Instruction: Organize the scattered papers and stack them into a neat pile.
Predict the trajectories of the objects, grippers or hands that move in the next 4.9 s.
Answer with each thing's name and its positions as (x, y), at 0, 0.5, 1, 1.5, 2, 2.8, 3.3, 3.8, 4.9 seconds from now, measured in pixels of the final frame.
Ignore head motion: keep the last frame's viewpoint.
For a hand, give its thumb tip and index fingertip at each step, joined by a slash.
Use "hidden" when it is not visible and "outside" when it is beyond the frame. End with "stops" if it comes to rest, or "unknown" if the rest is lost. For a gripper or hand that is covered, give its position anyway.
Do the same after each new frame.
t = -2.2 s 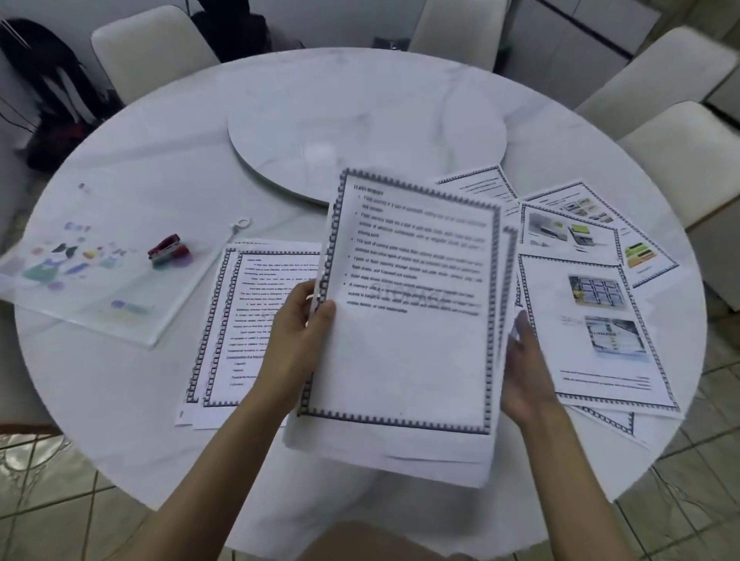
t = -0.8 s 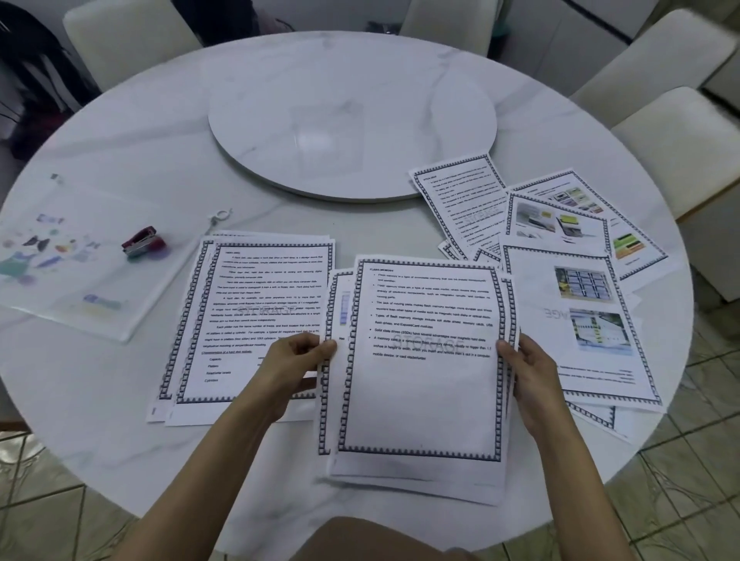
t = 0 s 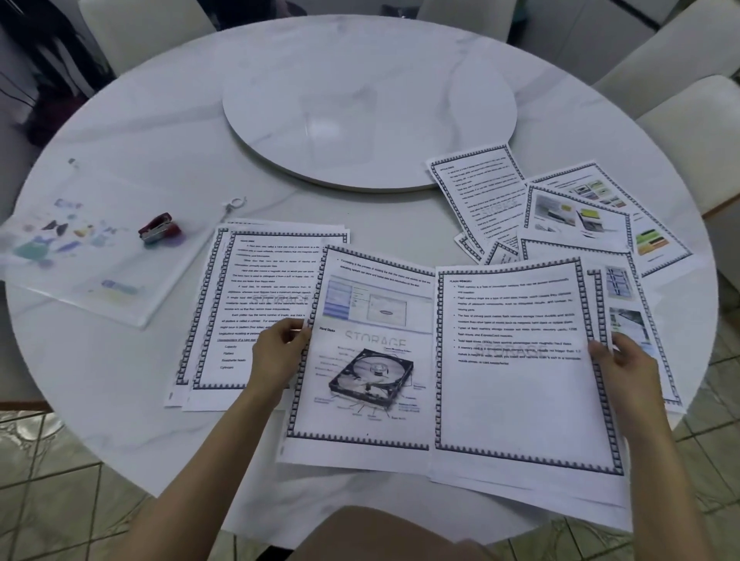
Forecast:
flash memory text sheet: (523, 370) (515, 354) (516, 345) (501, 329) (390, 326) (449, 382) (493, 377) (539, 383) (512, 312)
hard drive diagram sheet: (364, 359) (285, 291) (249, 261) (276, 319) (266, 318) stops
cloud storage sheet with monitor picture: hidden hidden hidden hidden hidden (359, 380) (362, 373) (381, 374) (407, 487)
left hand: (307, 323)/(311, 324) (211, 274)/(213, 277) (169, 256)/(173, 255) (205, 294)/(197, 280) (301, 298)/(325, 311) (354, 363)/(369, 369) (343, 336)/(342, 347) (328, 337)/(330, 338) (393, 298)/(415, 295)
right hand: (594, 339)/(587, 329) (591, 322)/(586, 322) (593, 346)/(587, 336) (576, 336)/(571, 331) (472, 302)/(466, 293) (502, 348)/(506, 350) (560, 355)/(548, 330) (598, 347)/(596, 336) (580, 300)/(572, 280)

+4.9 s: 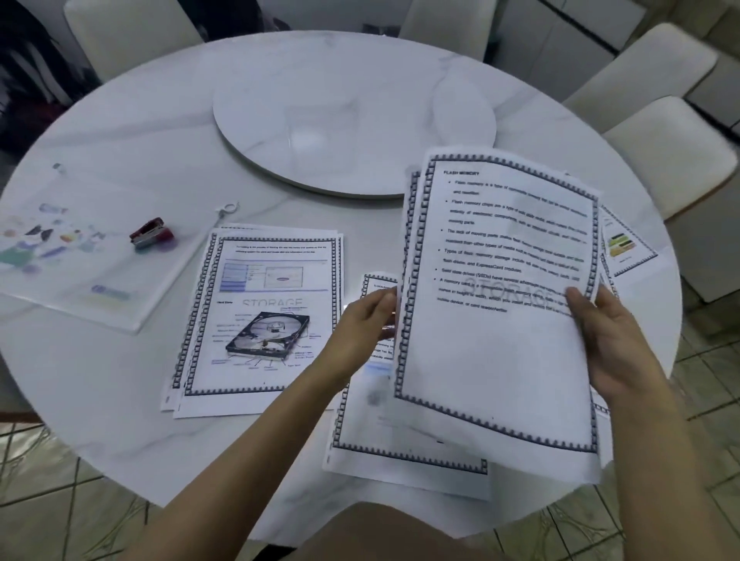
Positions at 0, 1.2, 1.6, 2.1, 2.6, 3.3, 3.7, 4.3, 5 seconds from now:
flash memory text sheet: (503, 307) (476, 362) (455, 377) (446, 372) (458, 347) (506, 348) (565, 340) (475, 347) (450, 363)
memory card picture sheet: hidden hidden hidden hidden (356, 379) (385, 357) (405, 362) (370, 321) hidden
left hand: (392, 295)/(413, 292) (397, 318)/(393, 329) (362, 328)/(369, 341) (380, 341)/(384, 321) (368, 327)/(382, 330) (346, 335)/(342, 342) (342, 339)/(339, 342) (360, 342)/(364, 323) (374, 343)/(378, 352)
right hand: (564, 293)/(556, 275) (516, 351)/(514, 350) (505, 358)/(502, 348) (485, 343)/(480, 334) (503, 343)/(500, 334) (554, 347)/(554, 337) (609, 344)/(606, 340) (515, 339)/(514, 336) (498, 359)/(495, 349)

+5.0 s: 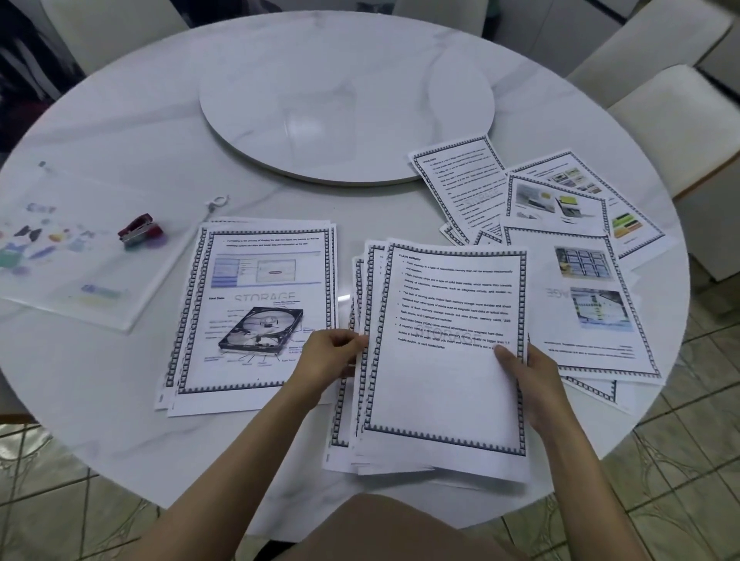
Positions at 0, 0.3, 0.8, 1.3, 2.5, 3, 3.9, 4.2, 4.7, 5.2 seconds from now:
flash memory text sheet: (447, 353) (446, 352) (447, 351) (462, 352) (556, 302) (488, 312) (498, 324) (560, 313) (553, 315) (531, 319)
bulleted text sheet: (363, 353) (360, 353) (353, 354) (364, 355) (391, 352) (373, 362) stops
numbered text sheet: hidden hidden hidden hidden hidden (401, 281) (387, 335) (400, 341) (399, 342) (302, 288)
left hand: (368, 336)/(372, 344) (369, 340)/(347, 354) (366, 340)/(335, 354) (357, 340)/(353, 349) (343, 337)/(336, 339) (370, 310)/(379, 299) (352, 333)/(349, 337) (341, 337)/(336, 341) (337, 326)/(340, 337) (222, 283)/(228, 283)
right hand: (496, 348)/(494, 338) (495, 345)/(492, 334) (489, 341)/(488, 334) (507, 343)/(508, 335) (597, 321)/(595, 307) (541, 327)/(530, 307) (546, 322)/(544, 313) (600, 317)/(601, 312) (596, 326)/(595, 315) (578, 328)/(578, 318)

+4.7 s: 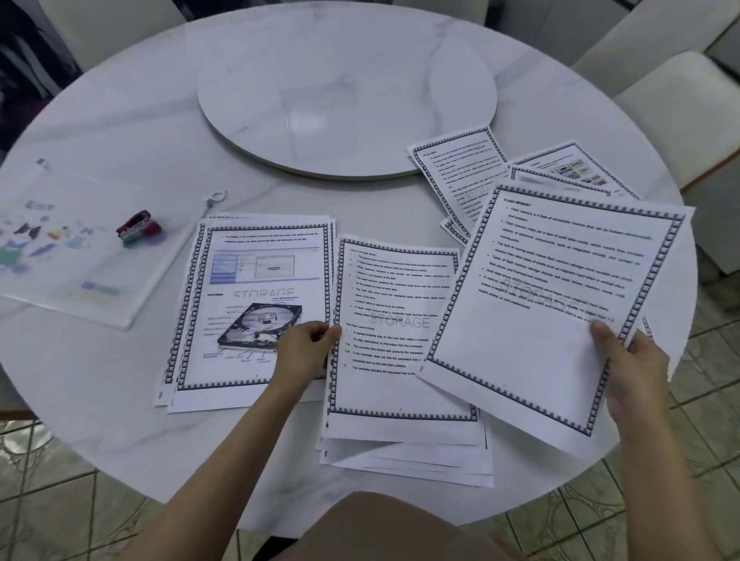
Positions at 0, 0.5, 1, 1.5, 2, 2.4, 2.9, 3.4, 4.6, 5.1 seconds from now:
flash memory text sheet: (555, 310) (530, 314) (490, 319) (490, 331) (507, 331) (512, 331) (517, 328) (506, 343) (502, 320) (395, 294)
bulleted text sheet: (371, 359) (371, 359) (371, 359) (371, 359) (384, 354) (395, 353) (391, 349) (373, 345) (285, 296) (248, 312)
numbered text sheet: (399, 338) (300, 285) (248, 312) (240, 314) (240, 314) (240, 314) (240, 314) (240, 314) (240, 314) hidden
left hand: (336, 323)/(339, 334) (219, 280)/(225, 280) (171, 305)/(156, 292) (322, 322)/(318, 307) (349, 325)/(337, 313) (357, 315)/(352, 315) (338, 308)/(342, 316) (335, 294)/(340, 300) (209, 260)/(205, 256) (188, 298)/(179, 271)
right hand: (599, 321)/(599, 310) (581, 323)/(581, 314) (549, 327)/(552, 318) (546, 334)/(550, 323) (561, 334)/(560, 324) (562, 329)/(558, 319) (567, 327)/(566, 317) (563, 347)/(565, 333) (561, 326)/(562, 316) (450, 293)/(449, 291)

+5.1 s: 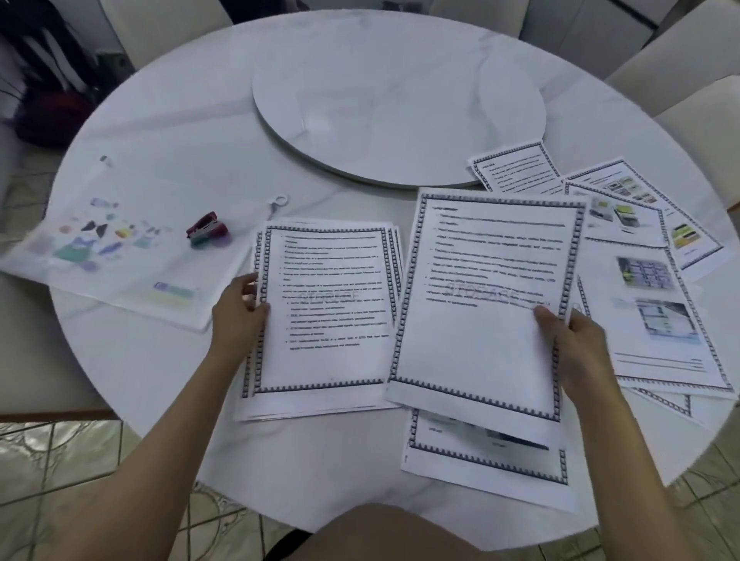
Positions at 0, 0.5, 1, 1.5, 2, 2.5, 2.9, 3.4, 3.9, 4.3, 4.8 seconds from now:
flash memory text sheet: (486, 307) (342, 283) (323, 319) (323, 319) (323, 319) (323, 319) (323, 319) hidden hidden hidden hidden
cloud storage sheet with monitor picture: hidden hidden hidden hidden hidden hidden (527, 476) (527, 476) (504, 373) (493, 370) (489, 317)
memory card picture sheet: (486, 451) (486, 451) (486, 451) (486, 451) (502, 384) (522, 370) (507, 335) (342, 326) (326, 324) stops
bulleted text sheet: (324, 318) (309, 398) hidden hidden hidden hidden hidden hidden hidden hidden hidden
left hand: (265, 302)/(255, 275) (252, 293)/(249, 273) (255, 312)/(253, 285) (421, 353)/(420, 328) (451, 348)/(438, 346) (441, 338)/(441, 343) (418, 310)/(414, 315) (274, 305)/(270, 303) (251, 300)/(244, 288) (246, 293)/(235, 279) (252, 293)/(239, 285)
right hand: (538, 306)/(532, 305) (393, 270)/(390, 267) (460, 313)/(465, 300) (557, 374)/(568, 363) (564, 370)/(569, 363) (594, 339)/(595, 339) (587, 299)/(590, 296) (539, 317)/(534, 313) (528, 360)/(582, 366) (552, 356)/(568, 358) (549, 289)/(547, 293)

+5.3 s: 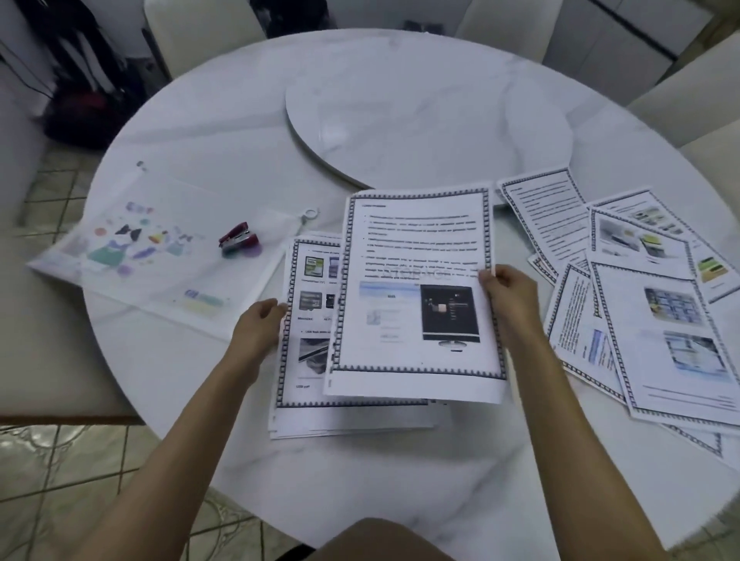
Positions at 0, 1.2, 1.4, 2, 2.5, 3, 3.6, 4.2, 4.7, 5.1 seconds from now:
cloud storage sheet with monitor picture: (419, 295) (410, 272) (474, 209) (448, 268) (394, 326) (390, 320) (403, 328) (418, 334) stops
memory card picture sheet: (310, 335) hidden hidden hidden hidden (298, 374) (203, 272) (300, 289) (297, 321) (293, 351)
left hand: (284, 300)/(289, 306) (342, 255)/(336, 241) (356, 239)/(348, 225) (371, 304)/(358, 282) (318, 329)/(331, 322) (252, 348)/(257, 333) (102, 273)/(125, 272) (214, 281)/(233, 273) (212, 306)/(229, 293) (222, 334)/(238, 322)
right hand: (481, 269)/(474, 270) (467, 266)/(463, 273) (520, 245)/(521, 244) (494, 304)/(489, 310) (463, 317)/(461, 341) (463, 312)/(453, 322) (465, 327)/(469, 310) (389, 287)/(399, 278) (373, 303)/(377, 306) (369, 321)/(365, 320)

